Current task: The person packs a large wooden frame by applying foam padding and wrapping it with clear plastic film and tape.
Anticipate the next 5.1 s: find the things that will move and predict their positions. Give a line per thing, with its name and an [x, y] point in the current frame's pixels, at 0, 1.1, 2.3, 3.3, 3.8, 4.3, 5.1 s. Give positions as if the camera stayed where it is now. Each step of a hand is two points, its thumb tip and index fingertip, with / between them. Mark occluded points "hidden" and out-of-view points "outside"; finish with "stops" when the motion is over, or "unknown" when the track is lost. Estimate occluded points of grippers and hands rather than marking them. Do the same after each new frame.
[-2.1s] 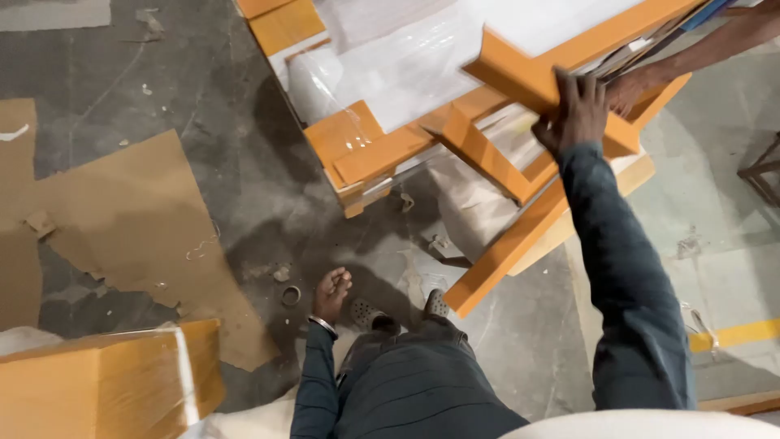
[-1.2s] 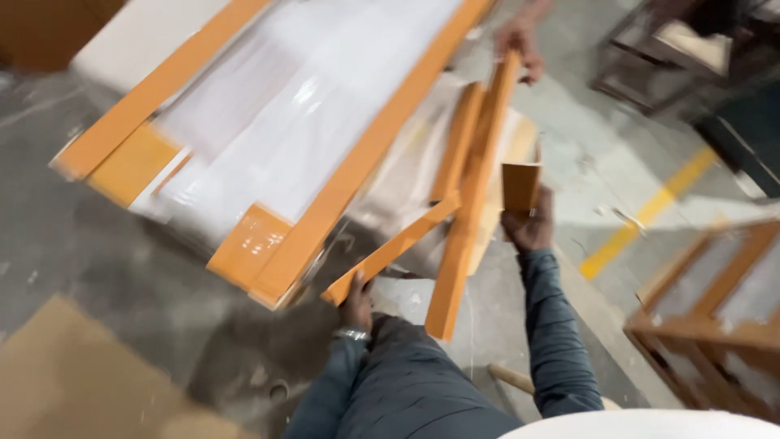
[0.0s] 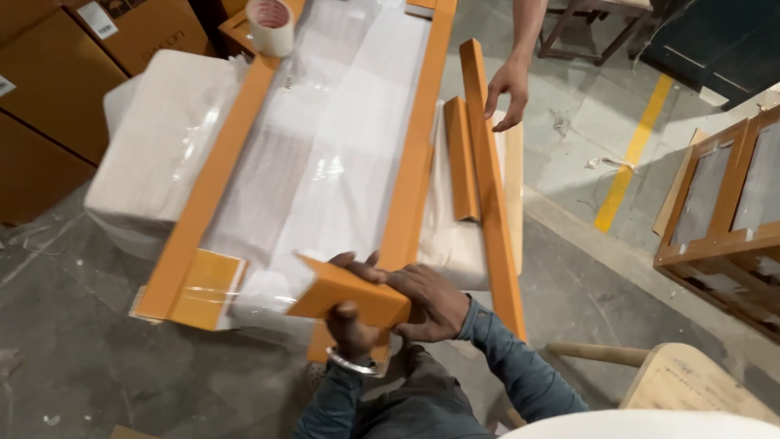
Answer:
short orange edge protector: [351, 296] [333, 302] [299, 336] [301, 329] [296, 325] [299, 335] [304, 335]
long orange edge protector: [213, 177] [230, 136] [228, 149] [237, 147] stops
left hand: [343, 309]/[350, 253] [232, 228]/[211, 213] [218, 229]/[199, 224] [397, 305]/[400, 263] [402, 292]/[410, 251] [165, 314]/[162, 275] [156, 296]/[188, 283]
right hand: [401, 329]/[380, 270] [383, 351]/[368, 296] [326, 379]/[316, 326] [361, 381]/[390, 362] [379, 368]/[398, 362] [402, 355]/[424, 328] [347, 143]/[350, 123]

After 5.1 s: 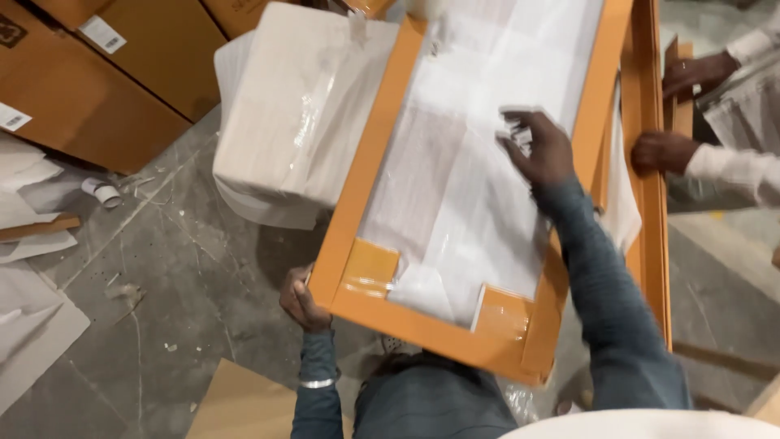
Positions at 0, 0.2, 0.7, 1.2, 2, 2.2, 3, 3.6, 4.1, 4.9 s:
short orange edge protector: [427, 334] [423, 341] [422, 339] [445, 341] stops
roll of clear tape: [424, 5] [424, 5] outside [418, 207] [370, 347] [377, 341] [334, 357] [344, 344] [318, 359] [351, 314]
left hand: [295, 283]/[315, 269] [293, 287]/[312, 273] [304, 281]/[316, 271] [339, 256]/[330, 227] [363, 337]/[365, 330] [354, 307]/[361, 302] [334, 311]/[340, 259] [325, 297]/[340, 294] [322, 295]/[325, 292] [349, 261]/[336, 261]
right hand: [499, 139]/[507, 116] [493, 16]/outside [458, 17]/[457, 5] [436, 150]/[425, 165] [385, 283]/[375, 267] [394, 259]/[385, 269] [377, 337]/[394, 289] [405, 302]/[389, 272] [366, 362]/[366, 303] [361, 283]/[374, 275]

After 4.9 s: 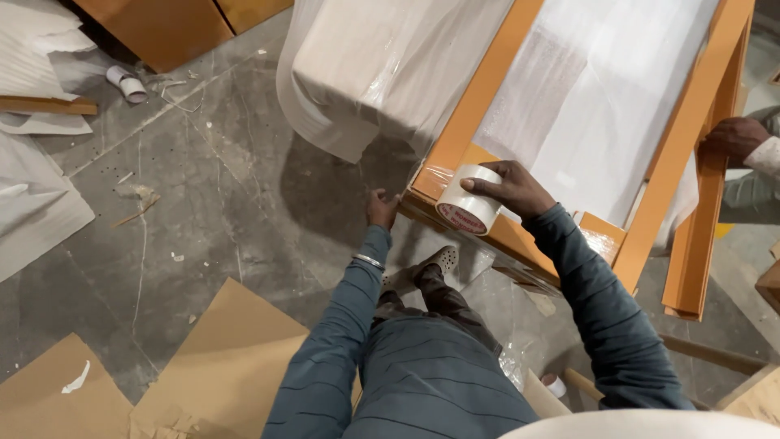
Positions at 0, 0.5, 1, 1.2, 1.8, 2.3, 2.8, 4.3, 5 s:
roll of clear tape: [469, 200] [469, 191] [666, 303] [649, 317] [614, 310] hidden hidden [615, 318] [459, 260]
left hand: [400, 190]/[384, 189] [390, 193]/[388, 179] [435, 163]/[418, 166] [439, 162]/[419, 175] [526, 216]/[514, 200] [627, 341]/[633, 313] [636, 341]/[633, 329] [521, 357]/[533, 355] [446, 249]/[449, 238]
right hand: [465, 183]/[466, 184] [462, 206]/[481, 156] [637, 319]/[656, 268] [652, 329]/[655, 291] [603, 319]/[620, 282] [610, 326]/[597, 291] [618, 326]/[628, 304] [638, 314]/[632, 309] [470, 263]/[473, 229]

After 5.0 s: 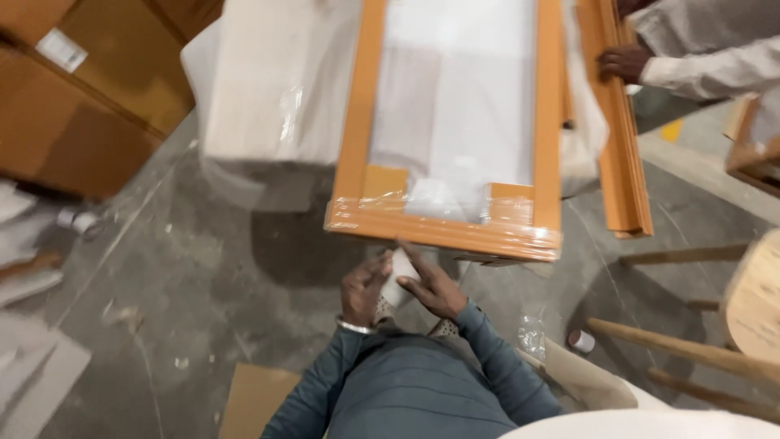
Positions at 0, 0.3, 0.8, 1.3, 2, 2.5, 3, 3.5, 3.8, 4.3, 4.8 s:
roll of clear tape: [399, 276] [361, 286] [376, 259] [519, 306] [583, 297] [605, 239] [625, 250] [634, 255] [648, 258] [715, 298] [723, 286]
left hand: [388, 269]/[389, 258] [292, 185]/[298, 177] [358, 157]/[353, 147] [370, 159]/[369, 141] [380, 167]/[377, 150] [466, 227]/[457, 198] [607, 290]/[610, 269] [612, 263]/[607, 256] [619, 255]/[614, 255] [626, 245]/[639, 214] [574, 286]/[557, 259]
right hand: [401, 277]/[398, 245] [361, 313]/[329, 280] [369, 288]/[352, 276] [507, 344]/[494, 332] [589, 328]/[568, 318] [595, 266]/[583, 259] [610, 270]/[617, 227] [615, 263]/[614, 238] [620, 268]/[619, 251] [695, 315]/[685, 301] [702, 295]/[696, 285]

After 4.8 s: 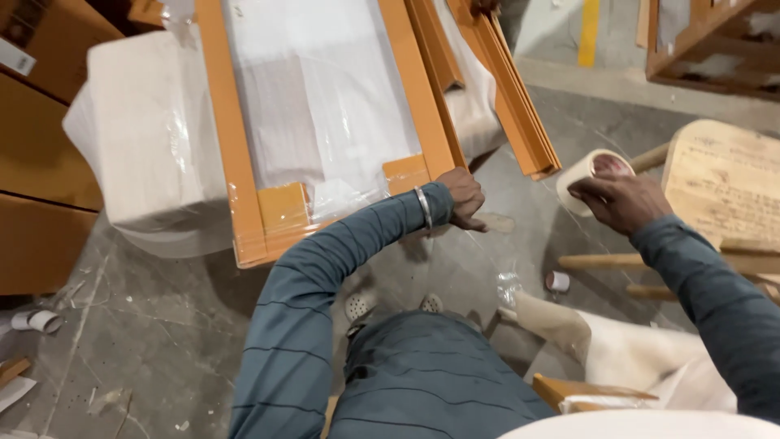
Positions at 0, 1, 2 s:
roll of clear tape: [594, 182] [447, 115] [387, 129]
left hand: [478, 227]/[457, 207] [265, 227]/[226, 203] [228, 229]/[212, 205]
right hand: [579, 197]/[574, 189] [443, 120]/[443, 114] [391, 126]/[389, 121]

